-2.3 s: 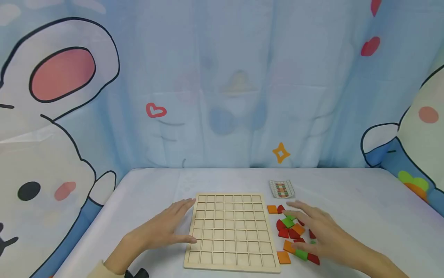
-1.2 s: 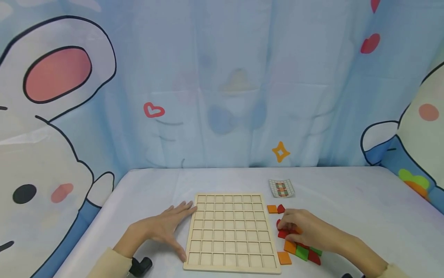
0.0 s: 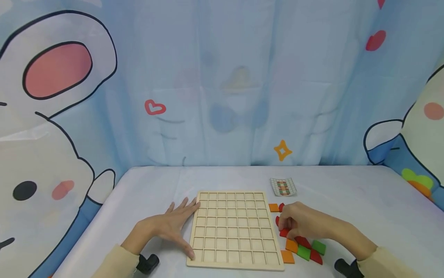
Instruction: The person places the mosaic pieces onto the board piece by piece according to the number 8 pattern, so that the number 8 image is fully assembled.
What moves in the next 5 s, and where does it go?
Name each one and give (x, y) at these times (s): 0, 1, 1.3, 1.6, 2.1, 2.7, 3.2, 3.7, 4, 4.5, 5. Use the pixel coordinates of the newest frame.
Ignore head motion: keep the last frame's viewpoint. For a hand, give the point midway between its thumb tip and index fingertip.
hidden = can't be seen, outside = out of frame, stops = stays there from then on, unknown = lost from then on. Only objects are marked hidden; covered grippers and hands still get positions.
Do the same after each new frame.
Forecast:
red quarter-circle mosaic piece: (284, 233) (276, 224) (255, 209) (236, 201) (223, 202) stops
right hand: (292, 233) (284, 223) (265, 207) (247, 199) (234, 200) (233, 200) (233, 201) (234, 200) (234, 200) (255, 213) (297, 253)

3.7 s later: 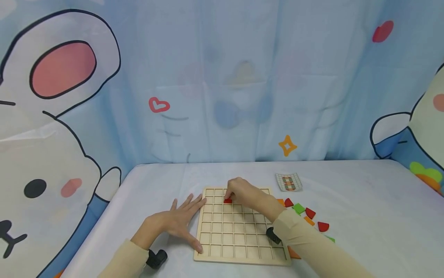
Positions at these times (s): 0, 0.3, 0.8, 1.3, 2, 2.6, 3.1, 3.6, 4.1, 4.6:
orange square mosaic piece: (293, 253) (293, 253) (293, 253) (293, 253) (294, 251) (294, 251) (295, 251) (296, 249) (278, 224) (251, 203)
right hand: (239, 196) (239, 196) (261, 209) (304, 249) (297, 251) (298, 249) (299, 251) (301, 249) (284, 224) (260, 199)

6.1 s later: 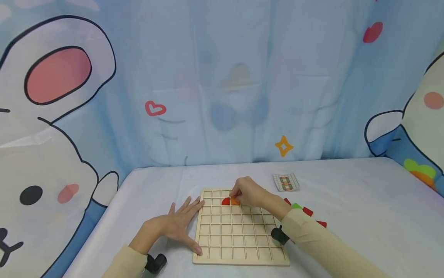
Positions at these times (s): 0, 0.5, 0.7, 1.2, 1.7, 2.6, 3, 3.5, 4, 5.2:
right hand: (245, 195) (245, 196) (245, 196) (246, 197) (259, 200) (289, 218) (288, 219) (291, 219) (292, 220) (294, 222)

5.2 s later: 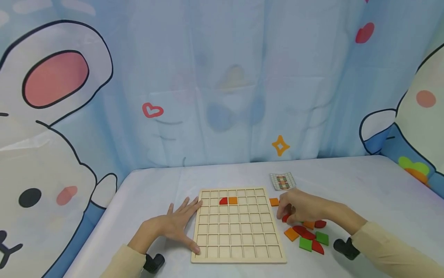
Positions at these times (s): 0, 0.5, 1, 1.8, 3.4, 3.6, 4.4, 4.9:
red quarter-circle mosaic piece: (285, 219) (276, 207) (262, 203) (244, 199) stops
right hand: (291, 220) (284, 211) (270, 201) (253, 195) (251, 197) (252, 196) (275, 196) (294, 211)

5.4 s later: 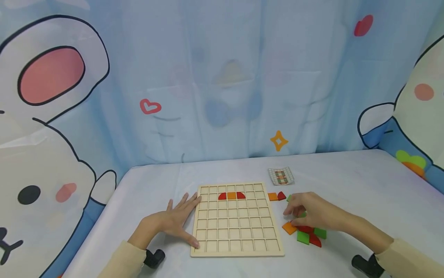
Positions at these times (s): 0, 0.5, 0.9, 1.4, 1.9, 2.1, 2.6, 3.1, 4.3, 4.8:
green square mosaic piece: (303, 237) (303, 237) (301, 237) (301, 237) (302, 236) (302, 236) (289, 227) (252, 210) (223, 203) (222, 204)
right hand: (297, 220) (309, 235) (307, 234) (306, 235) (307, 234) (307, 234) (296, 225) (260, 207) (231, 198) (231, 199)

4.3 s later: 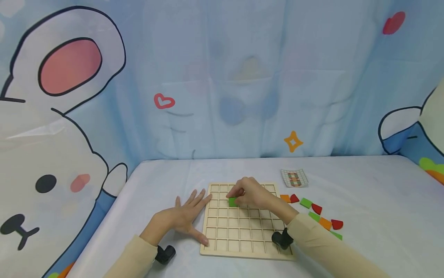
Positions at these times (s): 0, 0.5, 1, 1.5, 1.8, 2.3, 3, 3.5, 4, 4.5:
right hand: (242, 198) (242, 199) (241, 199) (241, 200) (242, 200) (248, 201) (315, 226) (336, 235) (344, 237) (346, 239)

